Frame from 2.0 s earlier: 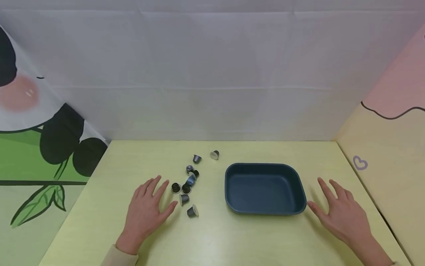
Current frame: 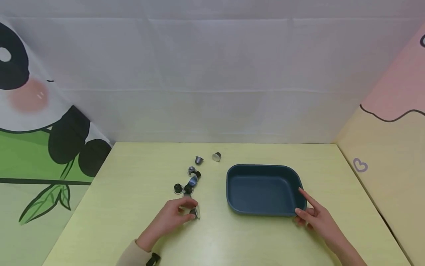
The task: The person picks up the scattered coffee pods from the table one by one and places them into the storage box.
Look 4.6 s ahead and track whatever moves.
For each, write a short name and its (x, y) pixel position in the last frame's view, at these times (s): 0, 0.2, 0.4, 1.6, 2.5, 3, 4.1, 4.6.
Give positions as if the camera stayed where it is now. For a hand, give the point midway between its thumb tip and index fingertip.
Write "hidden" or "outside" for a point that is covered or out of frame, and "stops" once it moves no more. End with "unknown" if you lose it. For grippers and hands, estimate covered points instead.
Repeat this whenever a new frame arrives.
gray coffee pod: (195, 213) (195, 216) (195, 216) (198, 210) (216, 194) (234, 180) (288, 168) (290, 175)
left hand: (192, 210) (192, 213) (192, 214) (194, 209) (210, 193) (228, 181) (282, 169) (283, 174)

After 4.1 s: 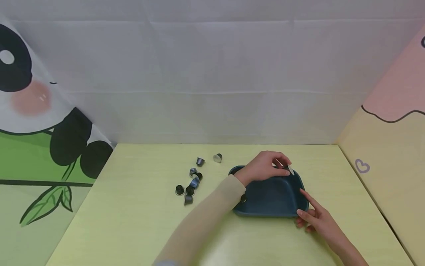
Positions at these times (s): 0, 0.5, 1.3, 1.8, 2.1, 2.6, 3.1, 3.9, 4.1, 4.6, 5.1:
gray coffee pod: (290, 169) (291, 176) (288, 189) stops
left hand: (283, 170) (285, 175) (281, 188) (283, 188) (286, 183) (294, 174) (279, 156) (221, 157) (206, 164) (182, 180) (181, 193)

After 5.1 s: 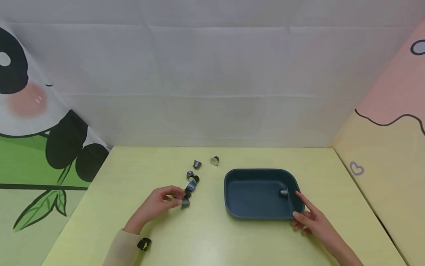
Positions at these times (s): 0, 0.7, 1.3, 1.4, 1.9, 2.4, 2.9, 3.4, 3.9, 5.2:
gray coffee pod: (185, 203) (185, 203) (186, 206) (186, 206) (186, 207) (186, 203) (190, 199) (199, 195) (211, 190) (259, 184)
left hand: (178, 196) (180, 204) (180, 206) (180, 206) (180, 206) (180, 204) (184, 199) (193, 194) (204, 190) (252, 183)

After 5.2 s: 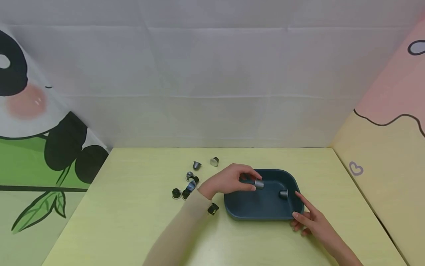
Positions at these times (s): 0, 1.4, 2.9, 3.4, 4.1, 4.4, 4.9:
gray coffee pod: (259, 184) (280, 183) (275, 186) stops
left hand: (252, 184) (273, 183) (284, 177) (276, 171) (239, 172) (220, 174) (187, 182)

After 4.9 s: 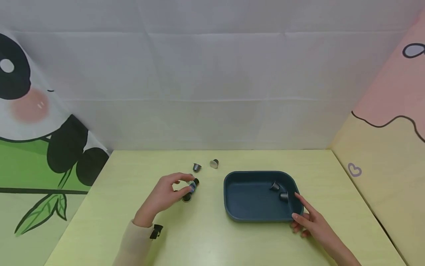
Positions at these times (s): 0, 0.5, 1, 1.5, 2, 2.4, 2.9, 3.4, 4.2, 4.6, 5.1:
black coffee pod: (176, 195) (176, 195) (176, 196) (176, 197) (176, 197) (175, 196) (177, 192) (185, 189) (222, 188) (241, 189) (261, 185)
left hand: (187, 183) (173, 189) (175, 193) (173, 195) (173, 194) (172, 193) (175, 190) (183, 188) (219, 187) (237, 188) (258, 184)

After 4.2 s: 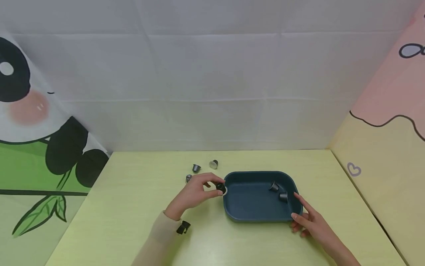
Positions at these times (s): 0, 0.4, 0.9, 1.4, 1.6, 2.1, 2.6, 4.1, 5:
black coffee pod: (221, 188) (240, 189) (261, 185) (273, 177) (272, 174) (267, 185) (268, 185) (264, 194) (264, 194)
left hand: (218, 188) (237, 188) (258, 184) (268, 177) (268, 174) (264, 183) (264, 184) (263, 171) (210, 171)

